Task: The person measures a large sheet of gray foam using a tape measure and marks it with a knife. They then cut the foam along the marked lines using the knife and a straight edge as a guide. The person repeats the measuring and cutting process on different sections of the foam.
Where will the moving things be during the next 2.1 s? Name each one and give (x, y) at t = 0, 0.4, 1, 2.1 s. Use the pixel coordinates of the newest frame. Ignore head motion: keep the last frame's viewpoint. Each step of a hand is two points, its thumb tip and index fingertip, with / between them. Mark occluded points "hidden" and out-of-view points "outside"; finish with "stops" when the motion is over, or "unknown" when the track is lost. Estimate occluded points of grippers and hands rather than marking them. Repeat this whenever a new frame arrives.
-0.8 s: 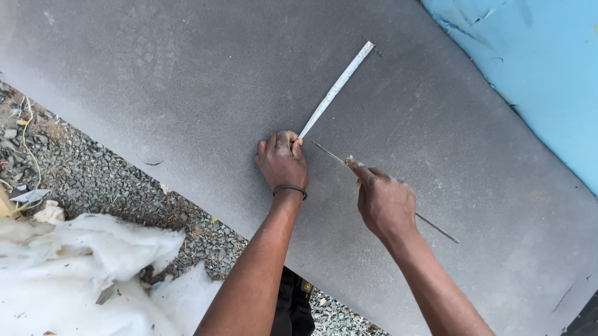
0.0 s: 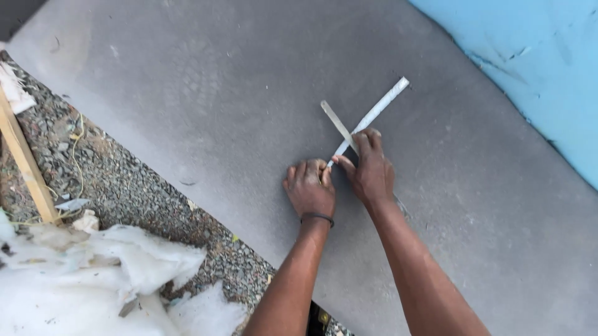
yellow tape measure: (361, 126) (364, 126) (353, 139) (336, 136)
long thin metal knife blade: (362, 155) (366, 156) (411, 215) (401, 200)
right hand: (333, 158)/(352, 140) (336, 152)/(354, 137) (390, 205)/(370, 191) (376, 187)/(359, 181)

